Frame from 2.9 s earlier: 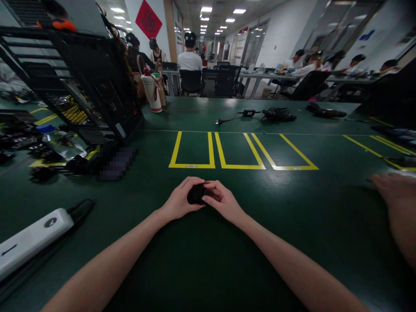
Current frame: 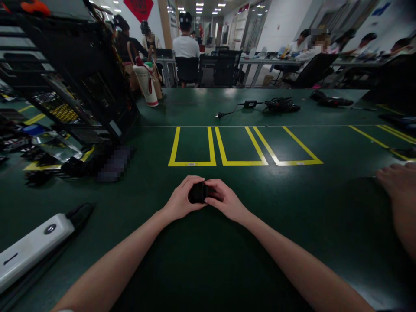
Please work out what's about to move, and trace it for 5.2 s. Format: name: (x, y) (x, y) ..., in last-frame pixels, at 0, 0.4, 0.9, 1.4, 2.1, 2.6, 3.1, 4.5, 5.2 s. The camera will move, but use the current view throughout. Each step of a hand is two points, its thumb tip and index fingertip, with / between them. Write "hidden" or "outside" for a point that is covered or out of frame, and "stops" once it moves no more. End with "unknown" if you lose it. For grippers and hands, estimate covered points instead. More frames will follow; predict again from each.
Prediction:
black computer mouse: (198, 192) (197, 194) (197, 194) (196, 193) (197, 194) (197, 193) (197, 191) (128, 306) (30, 304)
left hand: (204, 202)/(205, 180) (204, 204)/(205, 181) (204, 205)/(205, 182) (203, 204)/(205, 182) (204, 205)/(205, 182) (204, 204)/(204, 181) (202, 202)/(200, 180) outside/(145, 265) (52, 298)/(56, 270)
right hand: (207, 200)/(204, 185) (206, 200)/(203, 185) (206, 201)/(203, 186) (207, 199)/(203, 184) (206, 202)/(204, 188) (210, 202)/(205, 190) (210, 202)/(209, 183) outside/(153, 265) (267, 245)/(268, 233)

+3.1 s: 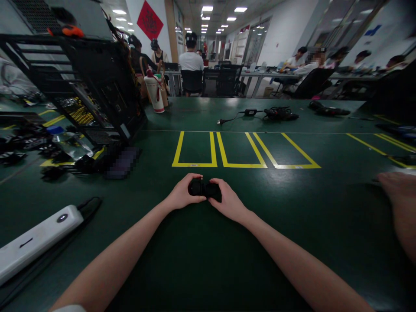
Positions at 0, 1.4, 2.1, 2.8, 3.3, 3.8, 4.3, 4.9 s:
black computer mouse: (199, 188) (133, 287) (44, 281) (173, 204) (204, 201) (202, 205) stops
left hand: (204, 198)/(203, 178) (146, 297)/(150, 251) (63, 279)/(69, 253) (178, 211)/(182, 197) (208, 212)/(211, 188) (209, 219)/(210, 194) stops
right hand: (212, 199)/(211, 181) (136, 304)/(158, 251) (265, 240)/(266, 229) (215, 235)/(211, 222) (209, 200)/(208, 194) (207, 208)/(208, 199) (209, 209)/(210, 203) (209, 215)/(210, 200)

